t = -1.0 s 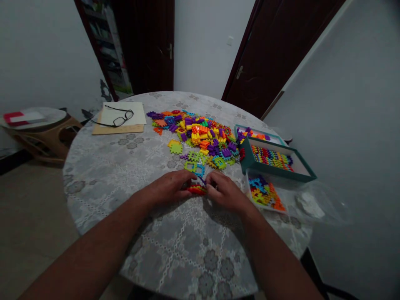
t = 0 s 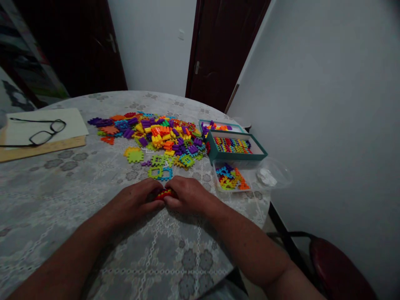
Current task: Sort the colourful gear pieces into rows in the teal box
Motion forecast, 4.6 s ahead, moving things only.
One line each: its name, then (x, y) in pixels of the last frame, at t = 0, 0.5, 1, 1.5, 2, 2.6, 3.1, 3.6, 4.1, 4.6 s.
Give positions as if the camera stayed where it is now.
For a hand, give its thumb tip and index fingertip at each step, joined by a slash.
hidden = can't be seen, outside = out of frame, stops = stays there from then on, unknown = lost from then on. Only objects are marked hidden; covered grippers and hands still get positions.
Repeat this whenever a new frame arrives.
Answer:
stack of red, orange and green triangle pieces: (165, 194) (230, 166) (233, 170) hidden hidden hidden hidden hidden hidden hidden
stack of blue and green square frame pieces: (161, 173) (161, 173) (161, 173) (161, 173) (160, 177) (160, 175) (155, 182) (159, 181) stops
left hand: (164, 201)/(162, 196) (161, 195)/(161, 187) (153, 184)/(153, 181) (144, 179)/(148, 175) (150, 187)/(153, 177) (148, 178)/(150, 183) (150, 185)/(152, 185) (153, 186)/(150, 187) (150, 189)/(153, 187) (149, 189)/(154, 182)
right hand: (165, 200)/(166, 193) (232, 166)/(232, 163) (238, 166)/(236, 162) (195, 191)/(189, 186) (168, 184)/(167, 180) (168, 183)/(164, 180) (162, 189)/(155, 186) (183, 167)/(183, 158) (181, 169)/(177, 167) (169, 182)/(159, 175)

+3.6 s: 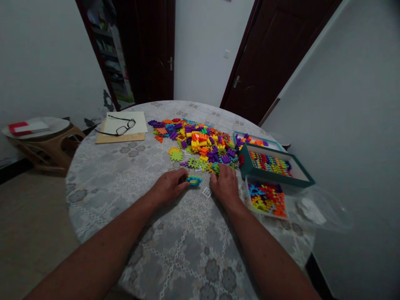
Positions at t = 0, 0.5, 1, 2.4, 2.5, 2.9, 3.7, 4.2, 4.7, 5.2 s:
left hand: (188, 183)/(186, 183) (185, 186)/(188, 185) (184, 186)/(189, 180) (185, 186)/(192, 177) (186, 186)/(193, 177) (186, 185)/(193, 174) (187, 186)/(191, 183) (185, 186)/(194, 174) (185, 187)/(194, 176) (186, 185)/(192, 179)
right hand: (215, 173)/(217, 164) (214, 174)/(210, 171) (202, 184)/(194, 175) (206, 175)/(202, 171) (201, 177)/(197, 173) (205, 178)/(196, 173) (222, 166)/(218, 165) (204, 175)/(202, 174) (202, 177)/(195, 174) (189, 187)/(189, 177)

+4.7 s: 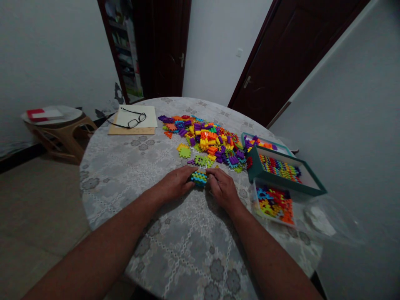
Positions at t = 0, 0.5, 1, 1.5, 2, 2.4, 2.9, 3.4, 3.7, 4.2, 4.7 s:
stack of blue and green square frame pieces: (199, 177) (198, 178) (205, 182) (261, 155) (267, 164) hidden hidden hidden hidden hidden hidden
left hand: (193, 184)/(202, 174) (194, 182)/(200, 177) (198, 186)/(201, 173) (198, 186)/(203, 173) (198, 185)/(203, 174) (197, 185)/(203, 175) (197, 186)/(202, 179) (190, 169)/(192, 168) (185, 166)/(187, 162) (182, 164)/(183, 154) (197, 159)/(194, 152)
right hand: (210, 176)/(203, 172) (197, 184)/(197, 174) (202, 189)/(204, 181) (259, 158)/(261, 152) (267, 168)/(266, 164) (269, 170)/(272, 169) (265, 168)/(264, 170) (271, 168)/(267, 171) (267, 166)/(266, 175) (270, 171)/(266, 175) (208, 185)/(212, 171)

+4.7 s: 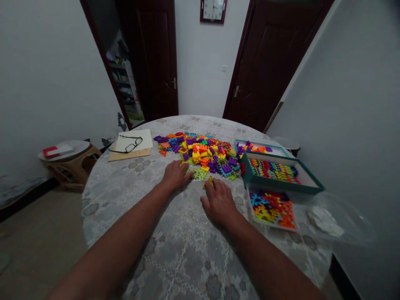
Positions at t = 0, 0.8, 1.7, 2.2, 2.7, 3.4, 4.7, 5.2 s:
stack of green and blue gear pieces: hidden (206, 194) (211, 187) (210, 188) (212, 188) (215, 185) (207, 187) (207, 187)
left hand: (192, 172)/(189, 166) (201, 202)/(203, 192) (200, 186)/(203, 178) (223, 167)/(222, 158) (218, 173)/(219, 167) (193, 185)/(197, 177) (200, 201)/(204, 189) (202, 199)/(205, 185)
right hand: (204, 197)/(206, 182) (214, 199)/(212, 191) (214, 190)/(216, 194) (213, 191)/(213, 193) (215, 189)/(215, 192) (218, 186)/(218, 190) (211, 193)/(211, 195) (213, 189)/(210, 192)

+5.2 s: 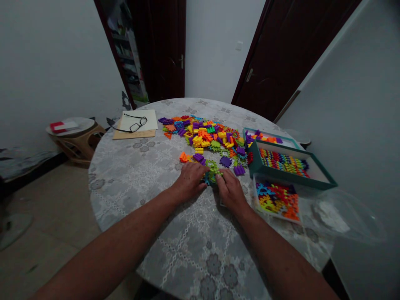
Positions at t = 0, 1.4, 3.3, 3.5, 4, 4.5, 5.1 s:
stack of green and blue gear pieces: (212, 173) (212, 178) (206, 172) (209, 176) (210, 176) (205, 190) (199, 189)
left hand: (206, 184)/(210, 171) (211, 188)/(208, 181) (204, 175)/(206, 171) (209, 180)/(210, 176) (211, 182)/(210, 182) (200, 193)/(207, 190) (192, 191)/(197, 188)
right hand: (218, 175)/(215, 178) (212, 183)/(210, 180) unknown

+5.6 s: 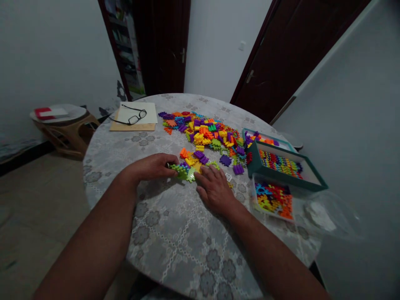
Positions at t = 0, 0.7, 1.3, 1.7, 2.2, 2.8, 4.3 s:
stack of green and blue gear pieces: (181, 170) (196, 182) (204, 179) (204, 182) (204, 184) (204, 182) (279, 152)
left hand: (178, 175)/(177, 172) (191, 184)/(193, 180) (197, 184)/(199, 178) (196, 185)/(200, 178) (196, 186)/(202, 183) (196, 186)/(205, 176) (202, 181)/(208, 165)
right hand: (199, 187)/(195, 174) (206, 183)/(202, 182) (215, 182)/(208, 173) (215, 182)/(208, 175) (209, 190)/(205, 179) (209, 189)/(204, 176) (281, 159)/(280, 154)

